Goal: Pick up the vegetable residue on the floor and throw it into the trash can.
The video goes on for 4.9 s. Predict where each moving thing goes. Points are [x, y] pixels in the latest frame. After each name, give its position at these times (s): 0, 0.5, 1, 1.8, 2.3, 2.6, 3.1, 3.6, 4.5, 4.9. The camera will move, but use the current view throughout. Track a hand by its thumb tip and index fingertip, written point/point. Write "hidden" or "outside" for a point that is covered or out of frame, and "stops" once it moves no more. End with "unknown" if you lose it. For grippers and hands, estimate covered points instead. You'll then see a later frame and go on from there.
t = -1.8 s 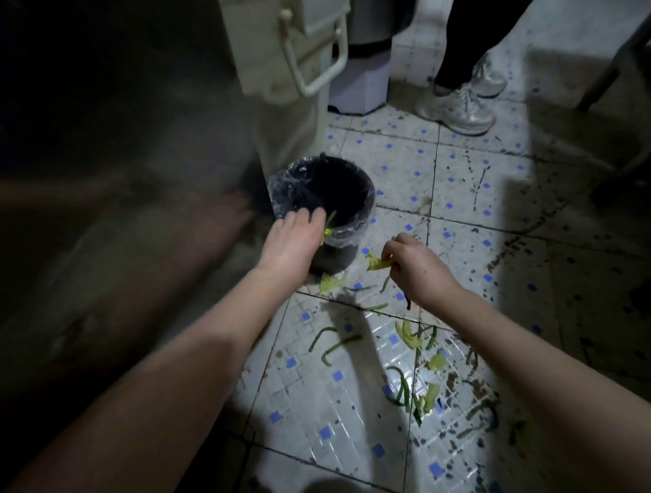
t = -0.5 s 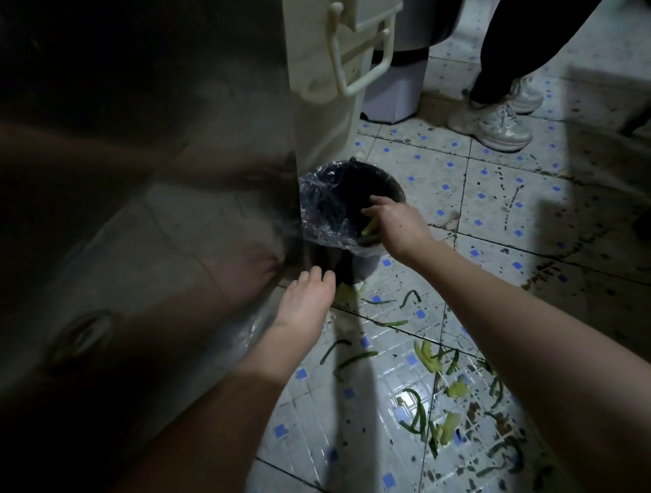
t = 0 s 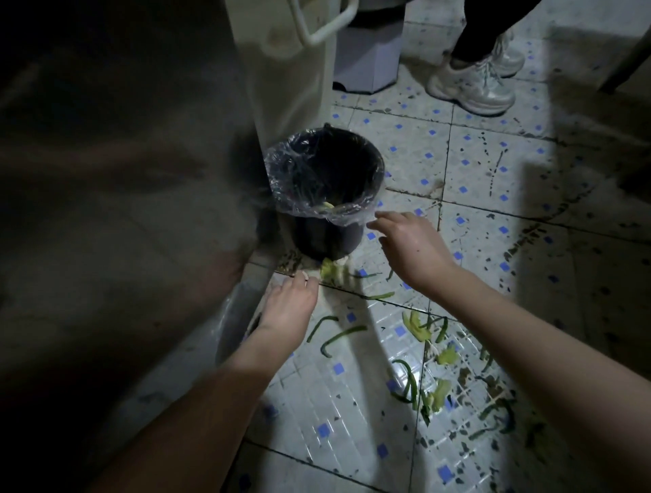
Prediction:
pale green leaf piece: [331, 271] [331, 271] [349, 275] [377, 281] [390, 298] [381, 297] [383, 295] [336, 300] [323, 322] [329, 314]
long hooked green strip: [341, 336] [341, 336] [341, 336] [341, 336] [341, 336] [341, 336] [341, 336] [341, 336] [343, 344] [375, 346]
left hand: [288, 310]/[310, 280] [318, 290]/[334, 270] [330, 273]/[339, 265] [352, 283]/[362, 268] [368, 299]/[375, 287] [351, 303]/[364, 286] [355, 299]/[367, 284] [316, 304]/[322, 291] [305, 323]/[309, 314] [307, 330]/[314, 312]
right hand: [393, 239]/[368, 219] [401, 299]/[383, 281] [419, 324]/[411, 313] [438, 339]/[425, 320] [439, 337]/[424, 318] [420, 320]/[412, 309] [413, 287]/[405, 279] [402, 274]/[396, 268] [372, 344]/[363, 339] [409, 345]/[403, 340]

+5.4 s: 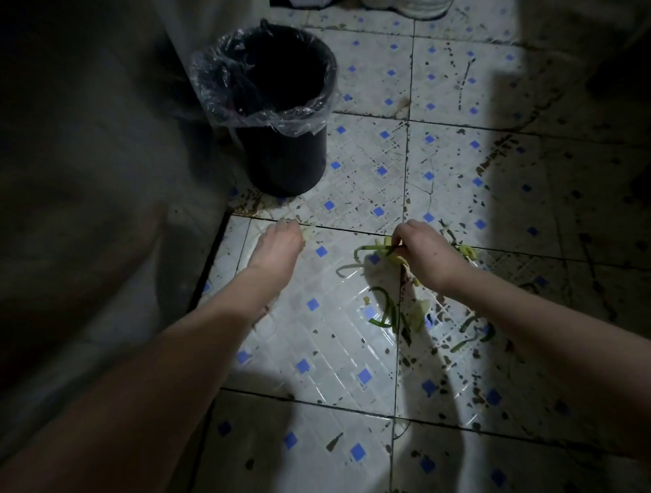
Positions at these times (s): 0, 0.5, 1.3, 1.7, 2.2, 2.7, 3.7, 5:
pale green leaf piece: [305, 235] [302, 113] [271, 107] [271, 107] hidden hidden hidden hidden
long hooked green strip: [371, 248] [367, 168] [299, 37] hidden hidden hidden hidden hidden
curled yellow-green leaf: [399, 259] [399, 259] [399, 259] [399, 259] [399, 259] [399, 259] hidden [383, 253]
small light green leaf piece: [424, 276] [424, 276] [424, 276] [424, 276] [424, 276] [424, 276] [424, 276] [416, 292]
left hand: [277, 252]/[289, 233] [255, 139]/[276, 112] [235, 118]/[253, 74] [230, 147]/[251, 98] [271, 187]/[298, 141] [362, 244]/[382, 223] [395, 248]/[415, 232] [357, 266]/[375, 241]
right hand: [398, 248]/[393, 244] [395, 172]/[394, 169] [342, 66]/[340, 65] [297, 53]/[291, 48] [367, 111]/[359, 97] [460, 221]/[452, 206] [475, 272]/[464, 263] [434, 292]/[421, 286]

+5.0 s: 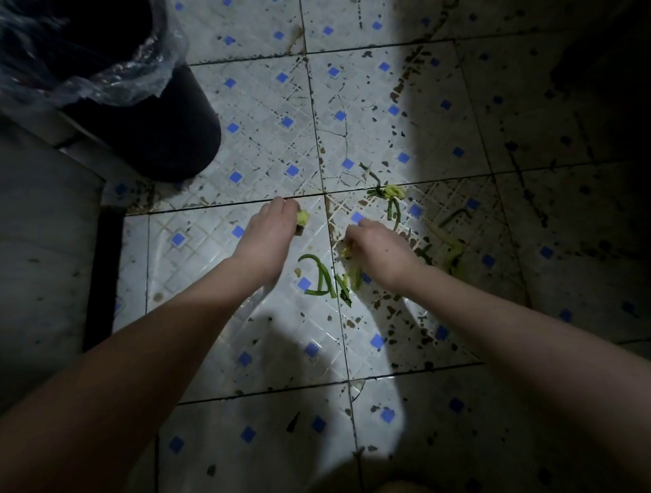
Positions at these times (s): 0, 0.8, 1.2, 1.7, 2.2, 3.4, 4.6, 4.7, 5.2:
curled yellow-green leaf: [302, 218] [277, 226] [260, 221] [187, 145] [58, 9] hidden hidden hidden hidden
small light green leaf piece: [347, 250] [333, 275] [341, 258] [297, 140] [186, 7] hidden hidden hidden hidden
oblong light green leaf piece: [354, 275] [338, 283] [344, 262] [300, 144] [192, 12] hidden hidden hidden hidden
looped green strips: [319, 276] [319, 276] [319, 276] [319, 276] [319, 276] [319, 276] [319, 276] [319, 276] [329, 290]
left hand: [278, 239]/[292, 207] [256, 241]/[267, 218] [252, 241]/[248, 216] [145, 171]/[162, 126] [18, 50]/outside [71, 152]/[75, 89] [282, 282]/[303, 258] [284, 279]/[305, 260] [327, 284]/[335, 267]
right hand: [364, 246]/[351, 242] [352, 285]/[335, 270] [359, 262]/[340, 252] [314, 143]/[295, 131] [198, 8]/outside [196, 58]/[155, 32] [407, 268]/[380, 247] [409, 268]/[385, 255] [409, 273]/[384, 254]

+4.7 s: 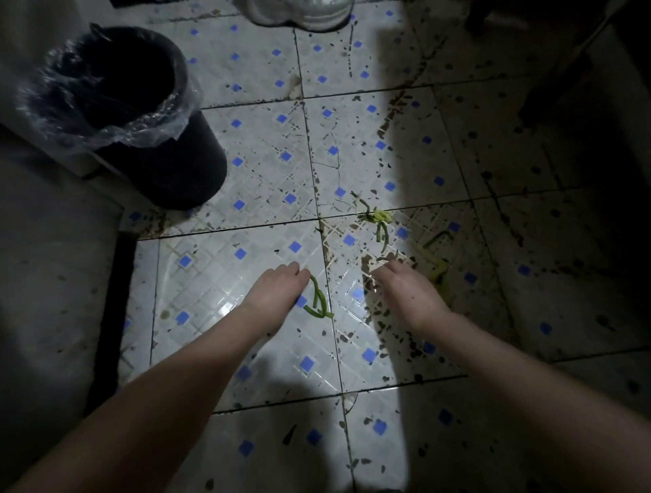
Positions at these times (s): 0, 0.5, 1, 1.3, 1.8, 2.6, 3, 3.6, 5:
looped green strips: [317, 299] [324, 306] [323, 310] [322, 313] [324, 306] [314, 250] [318, 250] [316, 249] [105, 75]
tangle of green and yellow scraps: [376, 218] [376, 218] [376, 218] [376, 218] [376, 218] [360, 210] [369, 222] [380, 237] [206, 93]
left hand: [282, 297]/[301, 279] [321, 301]/[329, 285] [312, 308]/[323, 298] [301, 312]/[320, 306] [298, 306]/[319, 296] [294, 249]/[306, 243] [301, 249]/[311, 244] [290, 249]/[305, 242] [52, 106]/[78, 65]
right hand: [396, 285]/[374, 273] [396, 289]/[374, 273] [394, 291]/[375, 279] [393, 294]/[377, 283] [399, 297]/[378, 283] [373, 221]/[348, 195] [365, 231]/[362, 207] [395, 234]/[383, 233] [225, 80]/[210, 87]

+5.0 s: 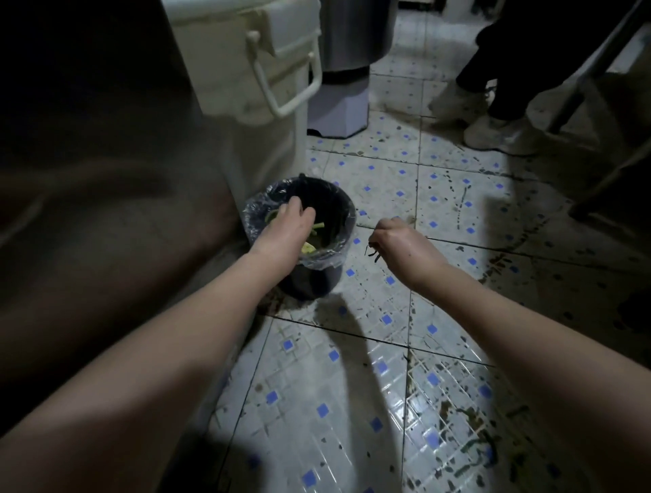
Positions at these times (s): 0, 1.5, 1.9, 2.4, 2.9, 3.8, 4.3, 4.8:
bunch of dark green strips: [478, 450] [478, 450] [478, 450] [478, 450] [478, 450] [489, 464] [476, 450] [462, 436]
left hand: [281, 240]/[305, 220] [321, 308]/[342, 285] [367, 353]/[388, 338] [410, 388]/[430, 376] [457, 422]/[461, 408] [477, 448]/[488, 450] [457, 428]/[475, 434] [446, 419]/[453, 421]
right hand: [388, 245]/[375, 245] [406, 289]/[387, 268] [475, 383]/[455, 352] [526, 456]/[516, 444] outside/[540, 492] outside/[533, 486] [505, 471]/[512, 463] [515, 479]/[509, 463]

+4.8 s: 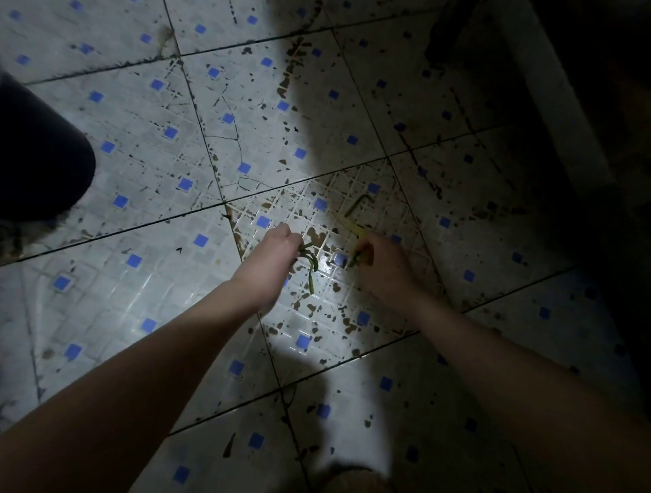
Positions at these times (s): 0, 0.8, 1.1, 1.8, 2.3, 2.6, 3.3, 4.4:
bunch of dark green strips: [308, 259] [328, 269] [329, 266] [318, 260] [287, 241] [238, 241] [163, 239] outside
long yellow-green leaf scrap: [357, 242] [361, 238] [364, 239] [382, 243] [378, 235] [350, 229] [302, 216] outside
left hand: [288, 253]/[296, 251] [314, 272]/[322, 264] [311, 269]/[322, 260] [291, 265]/[312, 253] [252, 246]/[275, 233] [203, 245]/[223, 237] [119, 248]/[141, 247] outside
right hand: [365, 268]/[356, 257] [358, 256]/[365, 245] [368, 258]/[367, 243] [379, 256]/[387, 244] [378, 250]/[375, 239] [355, 245]/[349, 230] [308, 231]/[297, 217] outside

